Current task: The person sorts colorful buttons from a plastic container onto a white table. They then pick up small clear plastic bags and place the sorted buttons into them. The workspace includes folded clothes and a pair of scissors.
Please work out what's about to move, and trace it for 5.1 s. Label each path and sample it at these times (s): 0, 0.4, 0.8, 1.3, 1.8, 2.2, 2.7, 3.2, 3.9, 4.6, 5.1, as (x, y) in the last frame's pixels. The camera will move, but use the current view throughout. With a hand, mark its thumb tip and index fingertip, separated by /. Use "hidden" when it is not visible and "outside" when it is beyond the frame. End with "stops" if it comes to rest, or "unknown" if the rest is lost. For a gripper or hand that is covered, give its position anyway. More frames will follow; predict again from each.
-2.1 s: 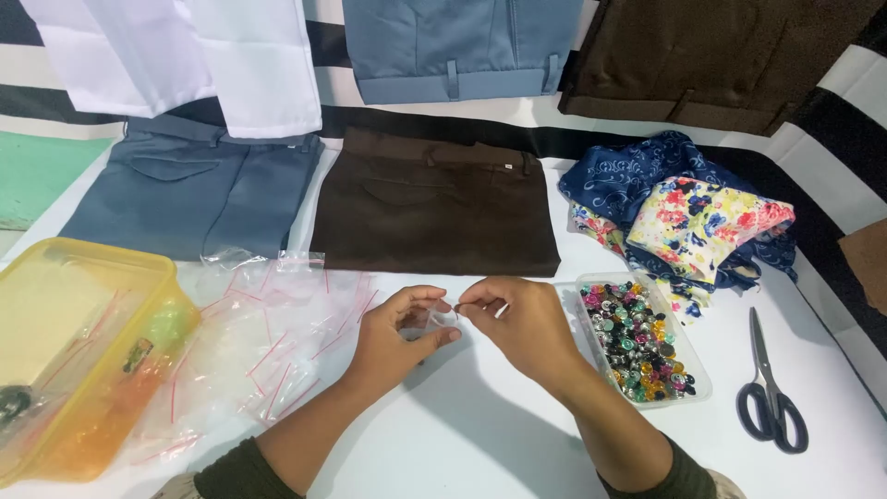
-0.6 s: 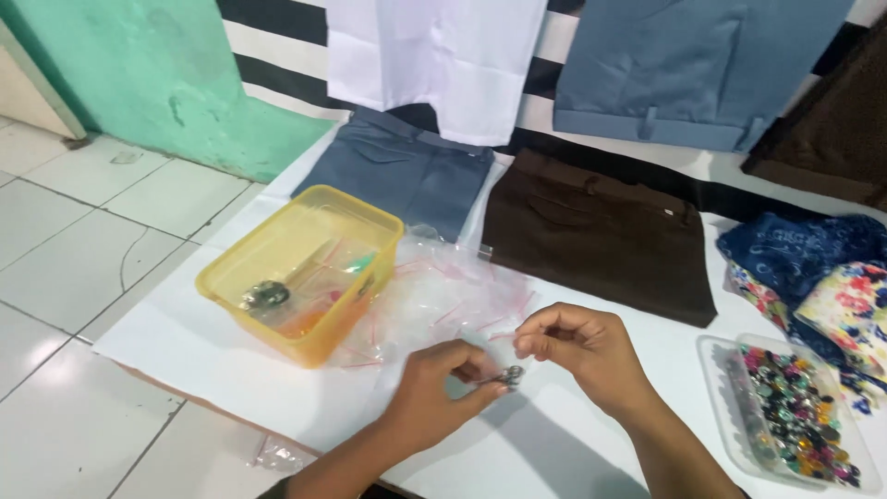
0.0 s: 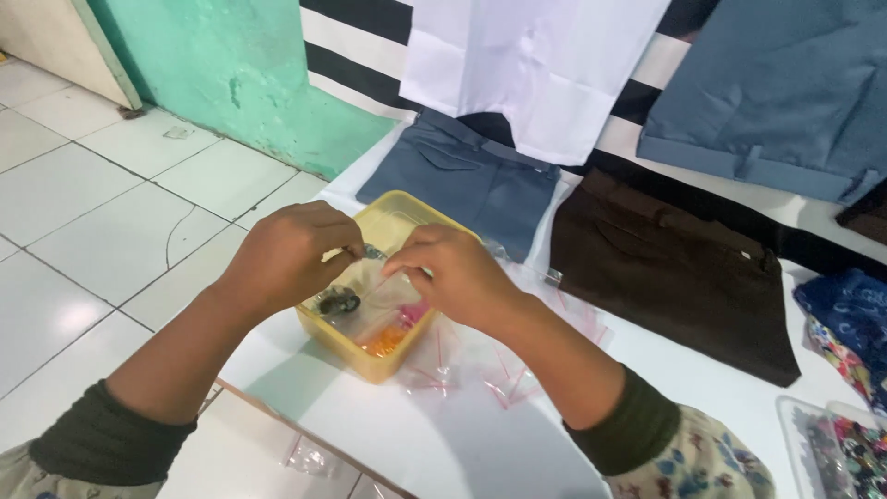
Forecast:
small clear zip bag of dark shiny buttons: (377, 258) (356, 294) (379, 300) (413, 308) (455, 318) hidden hidden hidden hidden hidden hidden
dark brown button: hidden hidden hidden hidden hidden hidden hidden hidden hidden (767, 432) (690, 383)
left hand: (348, 258)/(355, 249) (343, 287)/(343, 287) (367, 302)/(360, 297) (422, 296)/(431, 297) (758, 464)/(759, 465) outside outside outside/(865, 497) outside/(873, 495) (771, 427)/(770, 430) (684, 380)/(695, 379)
right hand: (409, 271)/(391, 276) (392, 293)/(381, 291) (404, 296)/(404, 286) (575, 368)/(557, 363) outside outside outside outside outside outside (727, 403)/(721, 394)

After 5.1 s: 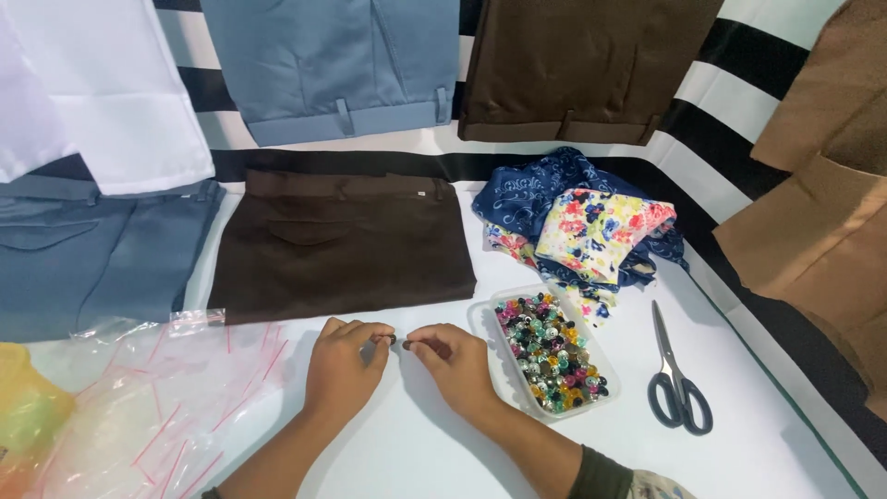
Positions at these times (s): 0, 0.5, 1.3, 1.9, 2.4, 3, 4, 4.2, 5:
left hand: (382, 342)/(392, 334) (381, 345)/(395, 339) (515, 315)/(522, 310) (522, 305)/(523, 302) (517, 309)/(514, 306) (516, 310)/(513, 310) (517, 311)/(513, 317) (523, 307)/(519, 313) (531, 333)/(525, 335)
right hand: (415, 344)/(408, 339) (411, 345)/(399, 337) (567, 313)/(560, 299) (548, 311)/(541, 301) (547, 320)/(544, 313) (541, 321)/(536, 313) (549, 316)/(544, 311) (559, 308)/(550, 303) (562, 305)/(555, 299)

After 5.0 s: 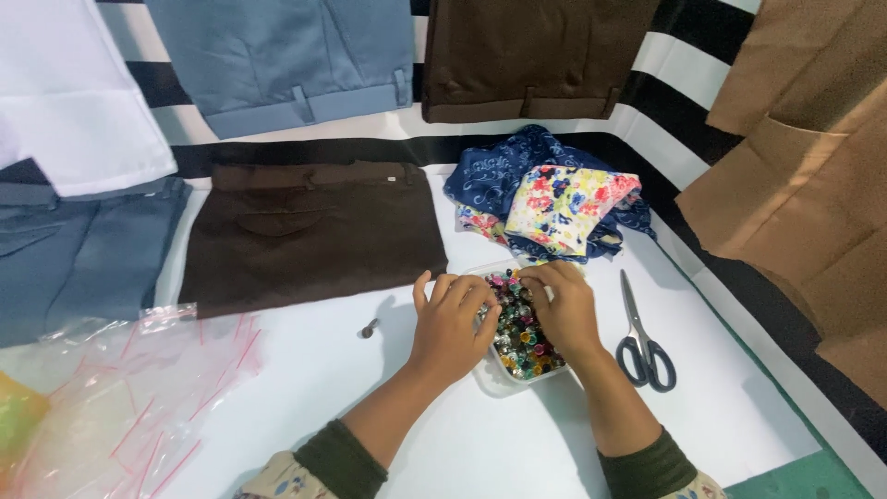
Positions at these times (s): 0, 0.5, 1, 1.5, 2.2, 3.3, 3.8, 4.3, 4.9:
dark brown button: hidden hidden hidden hidden hidden hidden (494, 310) (361, 321) (362, 329)
left hand: (496, 307)/(491, 310) (365, 339)/(359, 340) (359, 337)/(351, 344) (473, 329)/(474, 318) (509, 338)/(510, 336) (507, 335)/(501, 330) (502, 311)/(495, 307) (360, 327)/(352, 330) (376, 337)/(385, 329)
right hand: (528, 279)/(521, 274) (420, 331)/(401, 326) (389, 325)/(376, 321) (522, 293)/(508, 286) (532, 347)/(525, 332) (519, 345)/(515, 333) (516, 329)/(515, 320) (407, 345)/(409, 349) (392, 349)/(395, 349)

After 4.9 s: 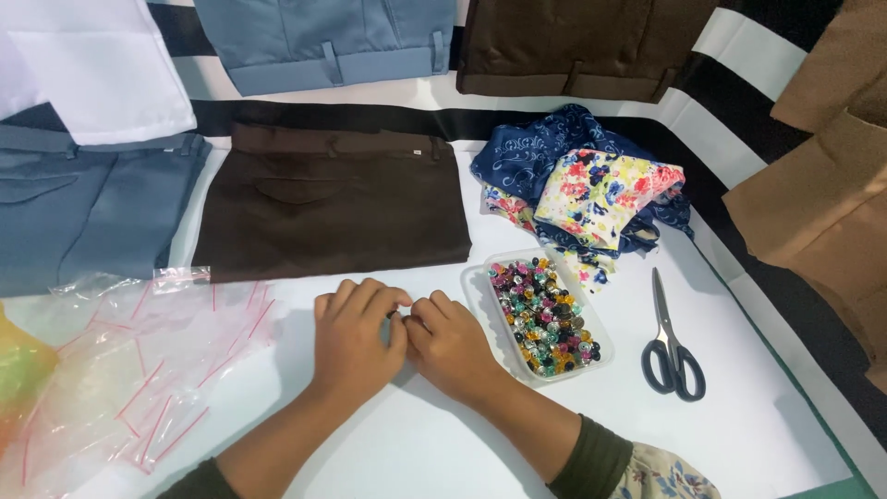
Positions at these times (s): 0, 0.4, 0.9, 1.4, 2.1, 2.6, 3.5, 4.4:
left hand: (393, 317)/(404, 309) (468, 314)/(478, 302) (527, 315)/(527, 309) (523, 306)/(521, 309) (521, 295)/(530, 291) (518, 302)/(532, 283) (513, 295)/(515, 293) (542, 301)/(543, 290)
right hand: (407, 330)/(411, 330) (507, 261)/(502, 260) (557, 314)/(550, 303) (541, 313)/(535, 304) (547, 292)/(545, 292) (552, 291)/(551, 284) (590, 320)/(576, 310) (553, 300)/(545, 296)

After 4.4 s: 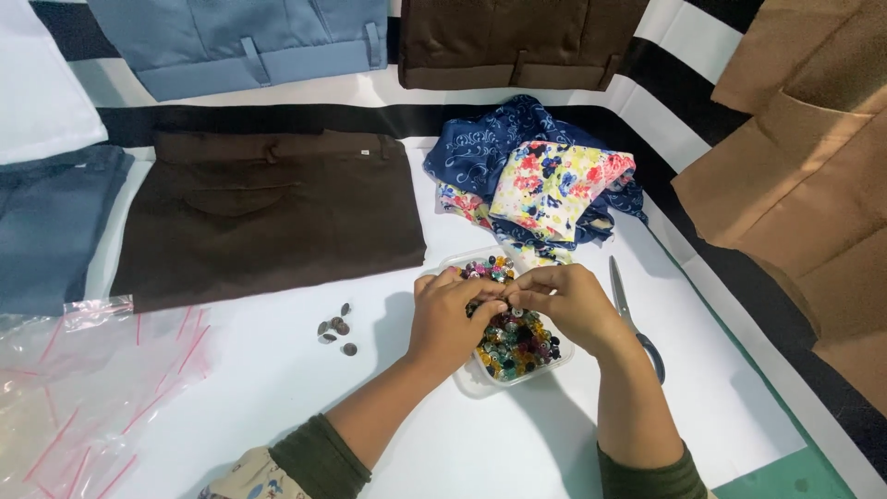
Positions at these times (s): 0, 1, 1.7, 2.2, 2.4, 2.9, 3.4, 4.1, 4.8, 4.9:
left hand: (502, 302)/(502, 290) (490, 305)/(494, 303) (329, 357)/(332, 353) (332, 357)/(337, 337) (324, 352)/(333, 334) (323, 350)/(333, 337) (320, 346)/(330, 329) (309, 342)/(315, 305) (164, 352)/(180, 355) (175, 344)/(179, 350)
right hand: (512, 300)/(505, 296) (524, 293)/(526, 283) (348, 359)/(347, 364) (362, 343)/(350, 336) (361, 340)/(349, 331) (365, 324)/(341, 316) (369, 328)/(343, 326) (378, 317)/(345, 297) (226, 336)/(192, 319) (213, 334)/(200, 332)

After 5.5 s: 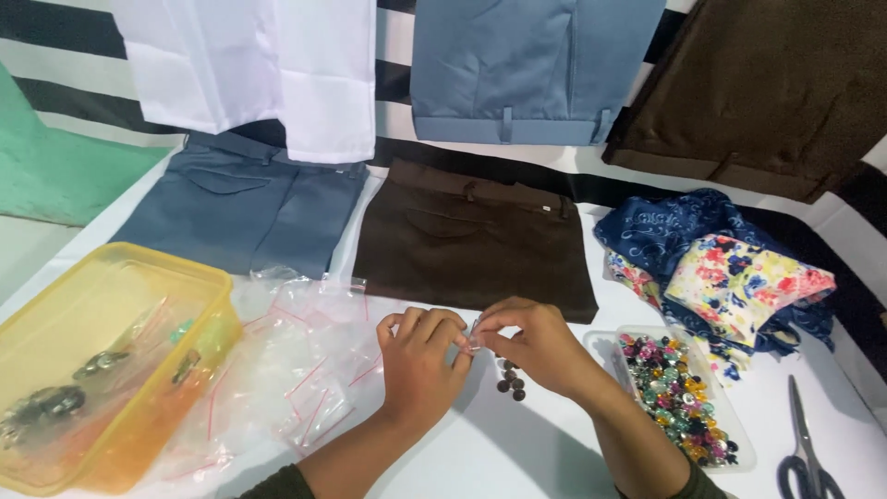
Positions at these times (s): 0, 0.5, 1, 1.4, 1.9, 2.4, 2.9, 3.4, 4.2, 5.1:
dark brown button: (509, 343) (509, 343) (509, 343) (496, 337) (477, 328) hidden hidden hidden hidden hidden
dark brown button: hidden hidden hidden hidden hidden (512, 345) (503, 318) hidden hidden hidden
left hand: (455, 341)/(458, 346) (494, 368)/(480, 336) (483, 348)/(462, 309) (483, 351)/(464, 313) (486, 353)/(469, 316) (488, 357)/(471, 322) stops
right hand: (478, 338)/(470, 342) (479, 354)/(479, 348) (492, 321)/(487, 319) (505, 348)/(505, 352) (482, 327)/(482, 324) (512, 333)/(512, 337) (506, 314)/(503, 318) (494, 320)/(492, 324) (500, 324)/(495, 327) (512, 339)/(505, 352)

